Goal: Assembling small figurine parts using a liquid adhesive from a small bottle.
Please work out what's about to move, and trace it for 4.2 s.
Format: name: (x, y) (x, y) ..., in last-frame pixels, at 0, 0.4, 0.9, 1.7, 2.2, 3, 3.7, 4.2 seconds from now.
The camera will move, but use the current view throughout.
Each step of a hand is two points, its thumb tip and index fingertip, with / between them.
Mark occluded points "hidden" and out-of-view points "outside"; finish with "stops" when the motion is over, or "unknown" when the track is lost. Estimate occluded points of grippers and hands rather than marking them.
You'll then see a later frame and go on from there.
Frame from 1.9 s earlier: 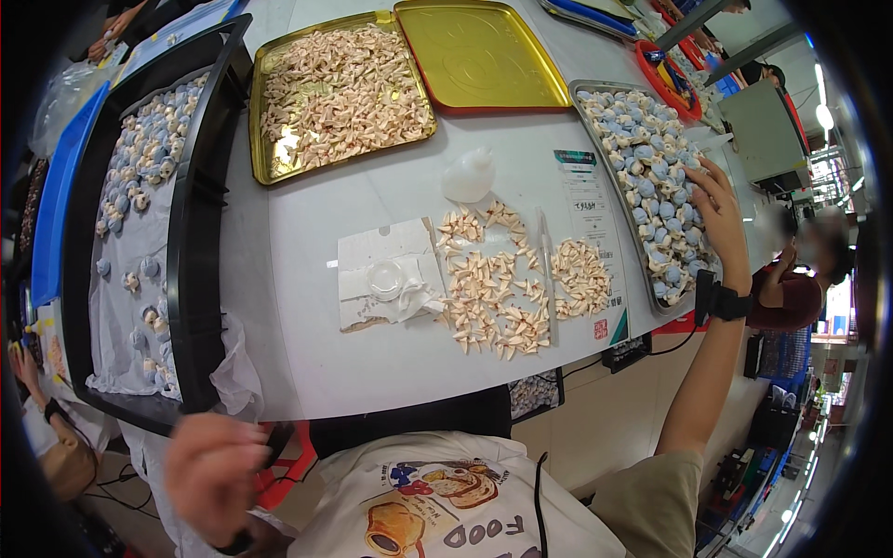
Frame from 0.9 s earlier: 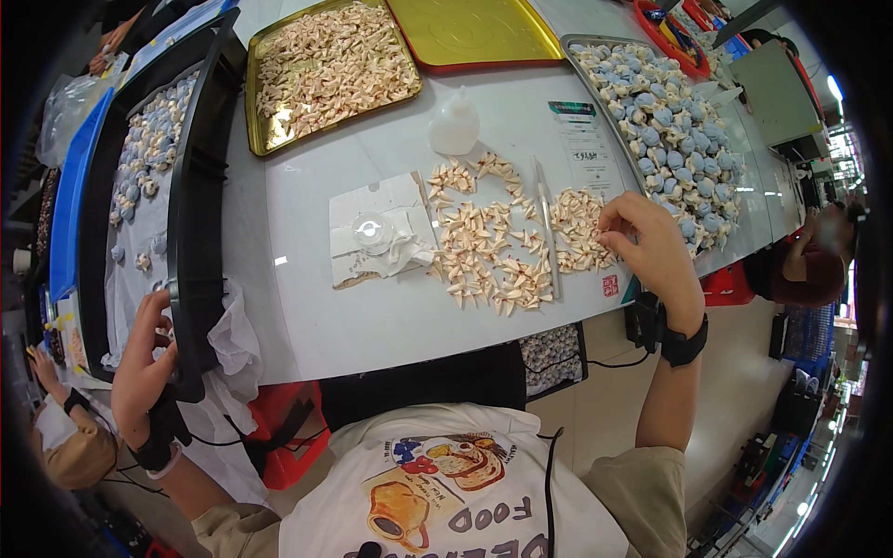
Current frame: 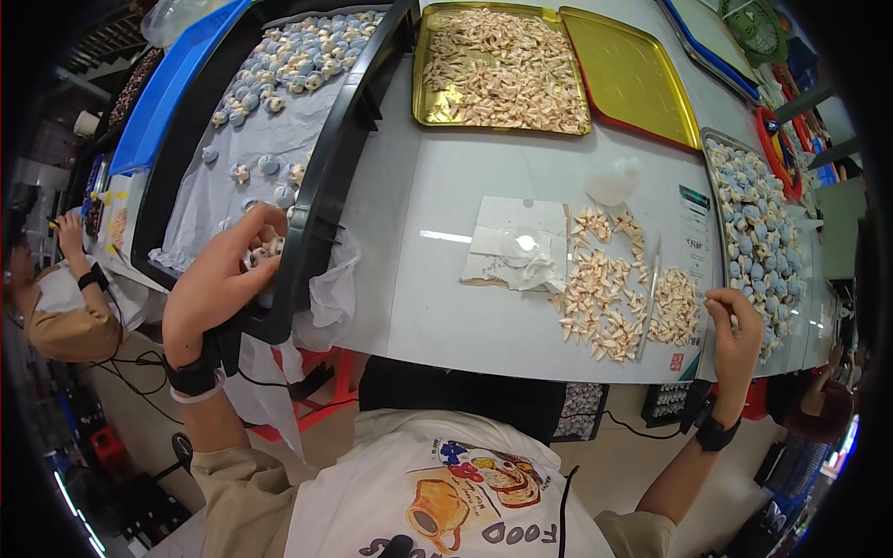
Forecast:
blue-haired figurine head: (265, 254) (255, 261) (418, 407) (505, 340) (505, 361) (498, 325) stops
small cream pointed ear piece: hidden (714, 302) (732, 280) (554, 252) (530, 233) (531, 315) (507, 333) (510, 325)
left hand: (277, 259)/(283, 232) (258, 281)/(259, 252) (413, 432)/(429, 419) (500, 362)/(521, 324) (511, 368)/(534, 349) (497, 350)/(516, 308) (488, 349)/(508, 304) (495, 351)/(507, 299)
right hand: (718, 303)/(715, 298) (733, 295)/(729, 294) (739, 283)/(740, 276) (576, 251)/(572, 234) (547, 239)/(545, 219) (534, 317)/(541, 295) (507, 335)/(518, 320) (595, 322)/(612, 299)

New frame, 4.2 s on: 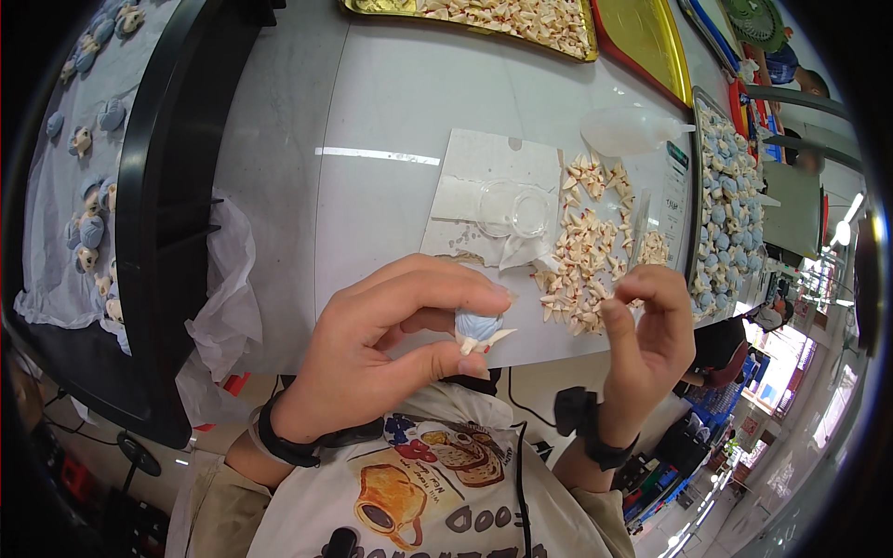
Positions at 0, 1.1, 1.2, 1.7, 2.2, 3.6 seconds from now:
blue-haired figurine head: (477, 328) (470, 317) (471, 318) (446, 300) (456, 339) (472, 324)
small cream pointed ear piece: (500, 336) (493, 322) (495, 322) (463, 293) (460, 325) (446, 313)
small cream pointed ear piece: hidden (624, 273) (630, 277) (653, 269) (550, 212) (509, 336)
left hand: (480, 372)/(493, 300) (478, 355)/(484, 290) (478, 357)/(484, 289) (468, 337)/(473, 272) (483, 384)/(486, 309) (477, 371)/(478, 287)
right hand: (591, 313)/(617, 291) (632, 278)/(637, 275) (639, 279)/(643, 275) (646, 274)/(664, 265) (567, 221)/(578, 212) (512, 345)/(527, 334)

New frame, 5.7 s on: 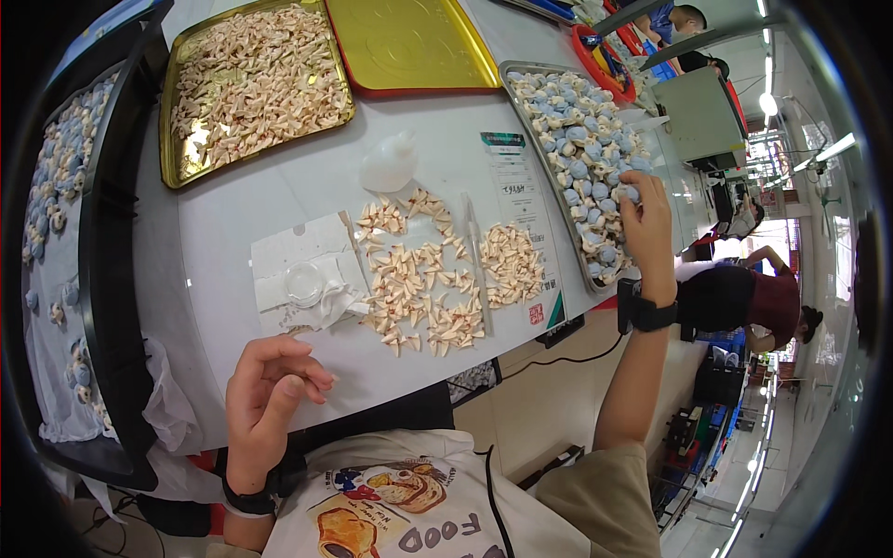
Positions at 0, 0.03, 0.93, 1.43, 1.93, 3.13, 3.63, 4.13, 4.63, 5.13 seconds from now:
blue-haired figurine head: (627, 194) (625, 192) (645, 185) hidden hidden hidden hidden hidden hidden hidden
blue-haired figurine head: hidden hidden hidden hidden hidden hidden (89, 428) (235, 465) (308, 386) (302, 372)
left hand: (296, 377)/(300, 349) (296, 376)/(301, 350) (303, 372)/(313, 363) (84, 423)/(66, 374) (107, 415)/(86, 358) (95, 413)/(88, 386) (94, 426)/(87, 397) (266, 486)/(238, 463) (323, 392)/(322, 370) (318, 386)/(310, 362)
right hand: (625, 196)/(626, 175) (626, 193)/(627, 173) (641, 195)/(646, 164) (523, 257)/(519, 238) (533, 254)/(537, 247) (555, 238)/(561, 233) (533, 249)/(529, 234) (538, 252)/(539, 242) (517, 264)/(513, 251) (544, 246)/(541, 237)

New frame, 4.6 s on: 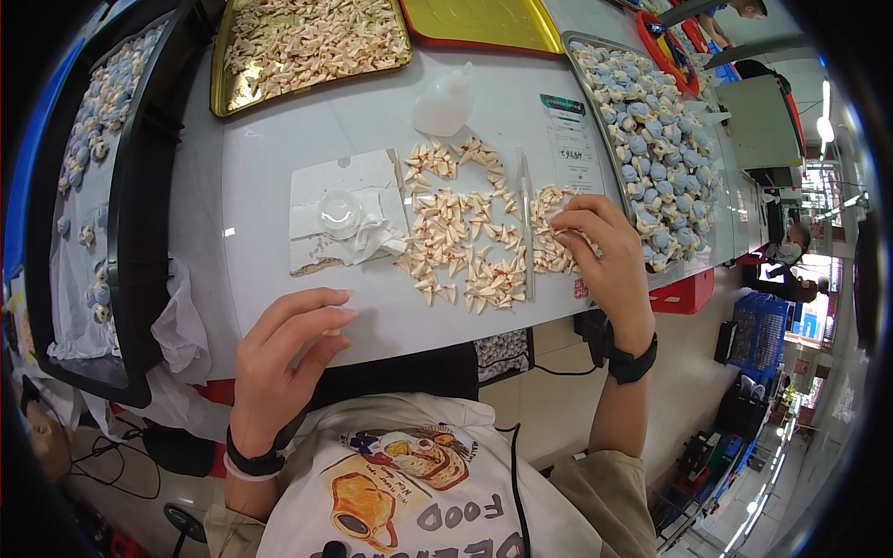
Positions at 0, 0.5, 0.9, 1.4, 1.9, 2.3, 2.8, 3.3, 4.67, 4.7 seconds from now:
blue-haired figurine head: (328, 329) (325, 313) (319, 313) (320, 320) (324, 329) (333, 321) (334, 338) (314, 327) stops
small cream pointed ear piece: hidden (586, 212) (595, 215) (569, 223) (368, 220) (353, 213) (359, 201) (315, 340) (331, 329) (333, 330)
left hand: (344, 338)/(346, 314) (339, 331)/(334, 303) (335, 335)/(328, 304) (337, 347)/(324, 309) (339, 351)/(331, 320) (337, 340)/(342, 301) (346, 357)/(347, 317) (331, 367)/(314, 303) (340, 377)/(313, 306) (340, 378)/(313, 306)
right hand: (568, 238)/(565, 223) (598, 222)/(596, 213) (608, 214)/(604, 209) (576, 224)/(581, 204) (390, 215)/(377, 199) (369, 205)/(360, 193) (378, 188)/(368, 178) (326, 344)/(309, 316) (480, 273)/(455, 245) (477, 275)/(452, 248)

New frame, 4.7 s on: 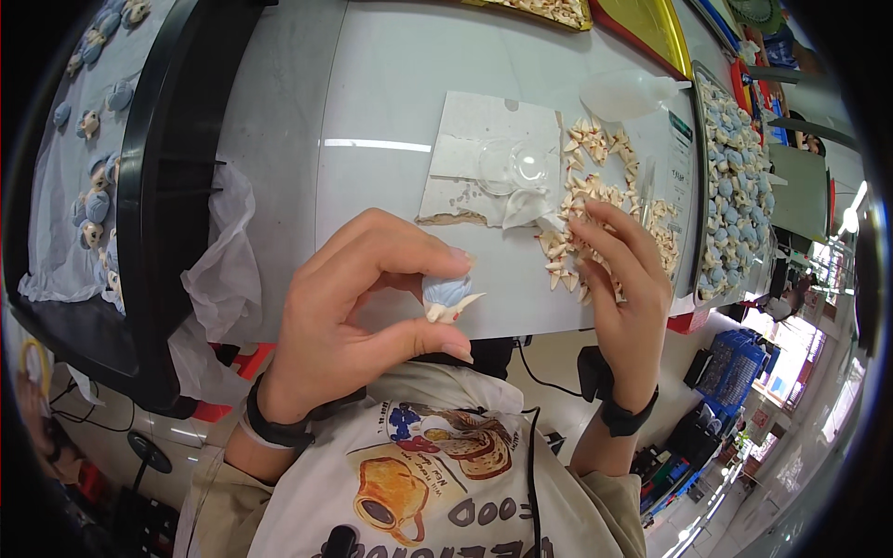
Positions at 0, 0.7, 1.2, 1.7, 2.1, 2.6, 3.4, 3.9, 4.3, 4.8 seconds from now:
blue-haired figurine head: (446, 296) (448, 288) (450, 289) (437, 275) (440, 286) (448, 301) (458, 292) (458, 286) (447, 290) (449, 291)
small cream pointed ear piece: (470, 300) (470, 292) (474, 293) (451, 287) (455, 283) hidden hidden (431, 281) (410, 272) hidden
small cream pointed ear piece: hidden (589, 239) (614, 223) (623, 228) (626, 239) (622, 192) (539, 180) (558, 174) (501, 302) (476, 291)
left hand: (462, 357)/(452, 266) (466, 344)/(456, 260) (471, 341)/(460, 262) (459, 315)/(449, 252) (456, 317)/(465, 253) (467, 336)/(467, 307) (470, 332)/(480, 294) (461, 327)/(467, 259) (458, 343)/(460, 250) (464, 353)/(456, 257)
right hand: (592, 262)/(584, 230) (602, 247)/(607, 238) (623, 236)/(628, 227) (632, 243)/(637, 227) (629, 248)/(639, 232) (625, 195)/(645, 181) (567, 188)/(568, 176) (570, 186)/(575, 178) (506, 314)/(526, 288) (479, 305)/(496, 286)

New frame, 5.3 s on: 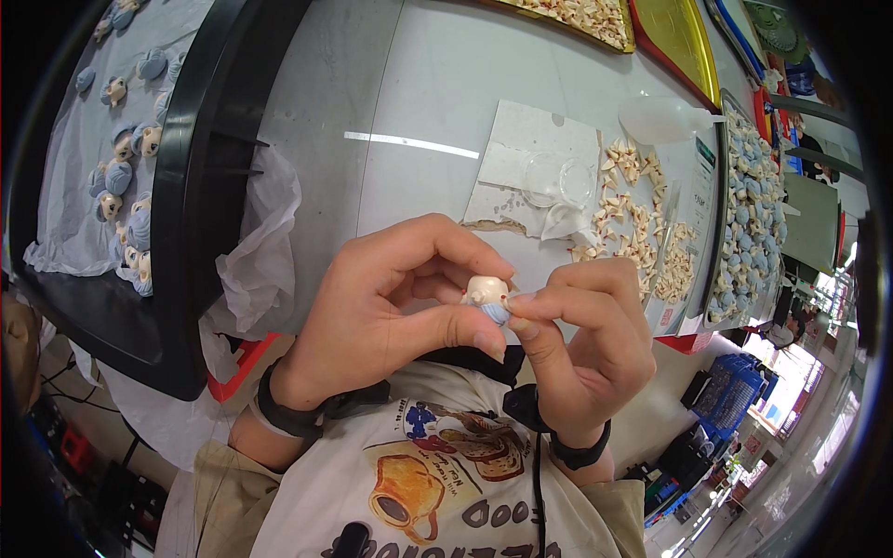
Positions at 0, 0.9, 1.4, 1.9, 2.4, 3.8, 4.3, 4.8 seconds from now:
translucent glue bottle: (661, 119) (661, 119) (661, 119) (661, 119) (661, 119) (701, 154) (663, 226) (679, 221)
blue-haired figurine head: (487, 300) (494, 301) (469, 318) (760, 252) (769, 252) hidden hidden hidden
left hand: (499, 352)/(496, 271) (505, 353)/(487, 258) (486, 344)/(472, 203) (471, 327)/(470, 196) (474, 293)/(486, 222) (471, 280)/(504, 265) (479, 278)/(502, 266) (481, 280)/(505, 269)
right hand: (508, 315)/(525, 301) (495, 332)/(527, 306) (462, 333)/(480, 289) (752, 256)/(771, 234) (767, 251)/(773, 237) (706, 157)/(704, 123) (640, 250)/(657, 185) (647, 238)/(681, 183)

